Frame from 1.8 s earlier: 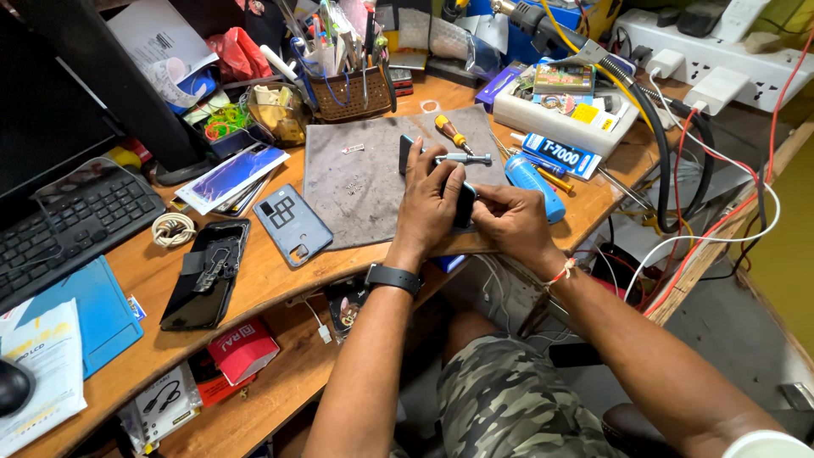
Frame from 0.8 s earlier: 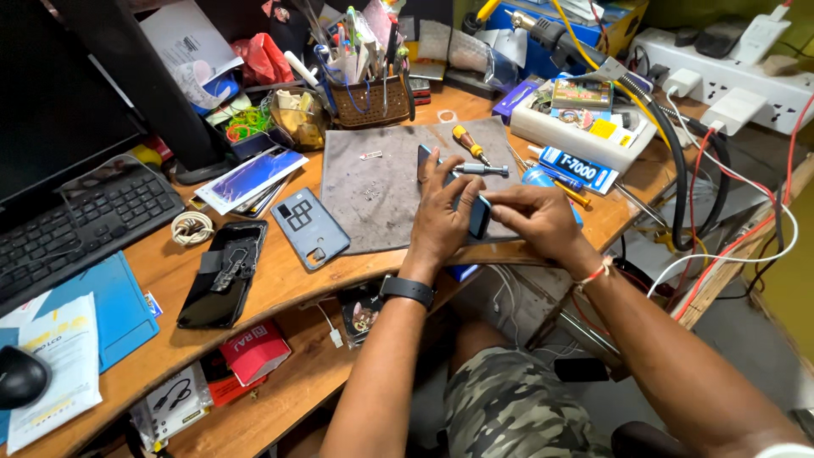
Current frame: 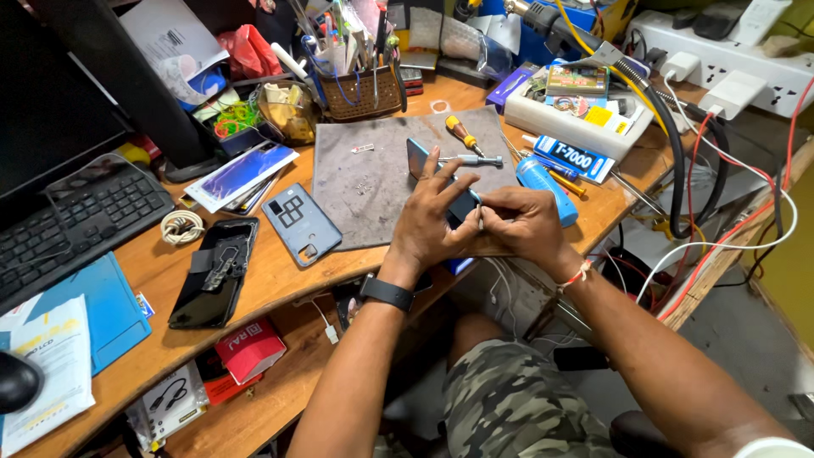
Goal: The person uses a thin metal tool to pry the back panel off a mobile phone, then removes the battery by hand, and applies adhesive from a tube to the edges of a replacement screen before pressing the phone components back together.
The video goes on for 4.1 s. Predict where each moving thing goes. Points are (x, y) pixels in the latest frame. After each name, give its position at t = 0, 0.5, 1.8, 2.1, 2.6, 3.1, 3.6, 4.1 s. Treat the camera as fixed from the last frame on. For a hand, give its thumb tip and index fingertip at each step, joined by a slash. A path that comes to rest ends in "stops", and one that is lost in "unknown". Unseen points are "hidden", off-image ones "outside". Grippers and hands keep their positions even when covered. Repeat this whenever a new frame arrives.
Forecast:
blue-edged smartphone without back cover: (441, 182) (444, 183) (454, 186) stops
left hand: (475, 216)/(474, 177) (477, 215)/(474, 185) (488, 227)/(485, 187) (485, 227)/(487, 184) (485, 225)/(485, 188) (488, 219)/(483, 185) (493, 209)/(491, 189) (484, 198)/(485, 191)

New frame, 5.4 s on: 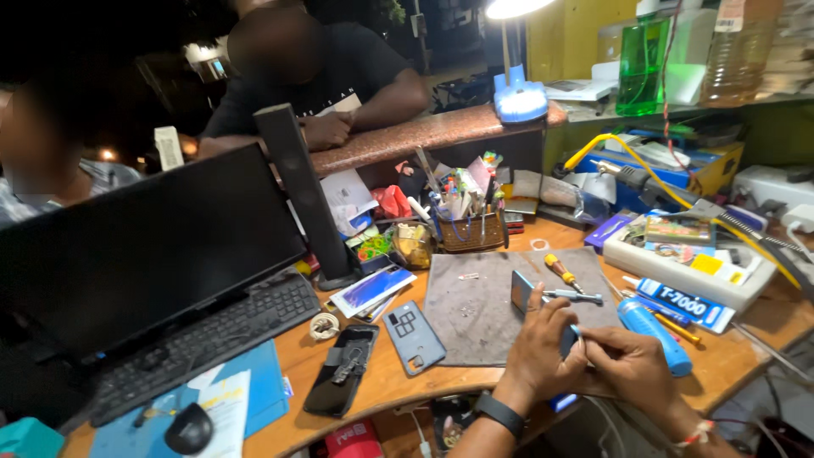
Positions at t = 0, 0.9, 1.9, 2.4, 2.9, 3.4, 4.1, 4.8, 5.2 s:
blue-edged smartphone without back cover: (544, 313) (571, 309) (552, 321) (618, 358) (626, 385) (615, 383) (610, 384) (606, 422) (587, 388)
left hand: (583, 344)/(574, 318) (591, 347)/(560, 277) (541, 311)/(530, 296) (611, 432)/(595, 376) outside/(621, 405) (611, 457)/(607, 407) outside/(624, 434) outside/(618, 411) (597, 426)/(595, 383)
right hand: (588, 347)/(582, 330) (590, 333)/(599, 337) (565, 371)/(585, 301) (626, 378)/(602, 345) (630, 382)/(607, 374) (612, 401)/(601, 370) (604, 428)/(590, 387) outside/(605, 389) (581, 439)/(587, 358)

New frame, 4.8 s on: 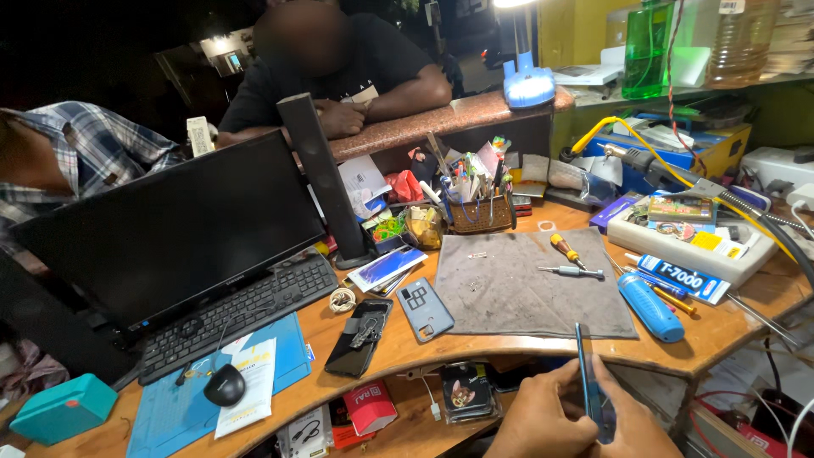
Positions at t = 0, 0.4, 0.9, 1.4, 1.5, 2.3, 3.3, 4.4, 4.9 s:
blue-edged smartphone without back cover: (589, 379) (571, 346) (548, 259) (551, 252) (555, 252) (553, 264) (551, 266) (579, 257) (580, 260)
left hand: (593, 419)/(597, 365) (576, 376)/(575, 340) (548, 282)/(549, 257) (552, 272)/(551, 238) (554, 271)/(555, 241) (556, 280)/(535, 214) (550, 254)/(550, 217) (580, 295)/(559, 271) (581, 286)/(552, 262)
right hand: (573, 434)/(592, 355) (565, 394)/(574, 323) (545, 300)/(556, 239) (550, 285)/(561, 233) (550, 283)/(565, 231) (556, 297)/(559, 244) (558, 299)/(555, 245) (603, 262)/(563, 243) (602, 263)/(564, 241)

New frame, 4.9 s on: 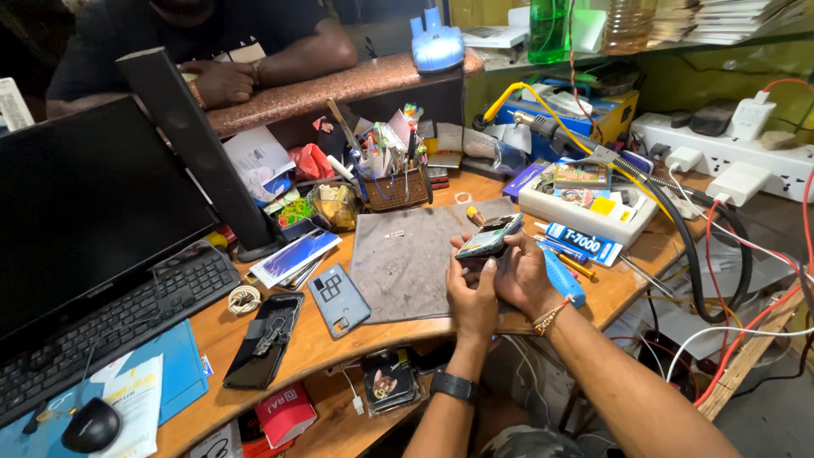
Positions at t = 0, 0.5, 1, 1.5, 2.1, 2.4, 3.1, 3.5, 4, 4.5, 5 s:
blue-edged smartphone without back cover: (490, 237) (484, 242) (452, 247) (442, 249) (443, 258) (445, 261) (449, 276) (463, 282) (470, 287) stops
left hand: (491, 263)/(463, 241) (476, 261)/(459, 238) (463, 257)/(436, 236) (456, 256)/(426, 228) (459, 267)/(432, 238) (473, 273)/(444, 239) (479, 292)/(457, 256) (503, 311)/(491, 268) (510, 320)/(500, 284) stops
right hand: (509, 239)/(474, 218) (503, 247)/(474, 220) (484, 255)/(460, 238) (464, 267)/(456, 272) (446, 255)/(436, 246) (454, 268)/(448, 251) (469, 275)/(459, 261) (505, 288)/(498, 281) (522, 304)/(512, 296) (519, 299)/(515, 296) (513, 292)/(521, 300)

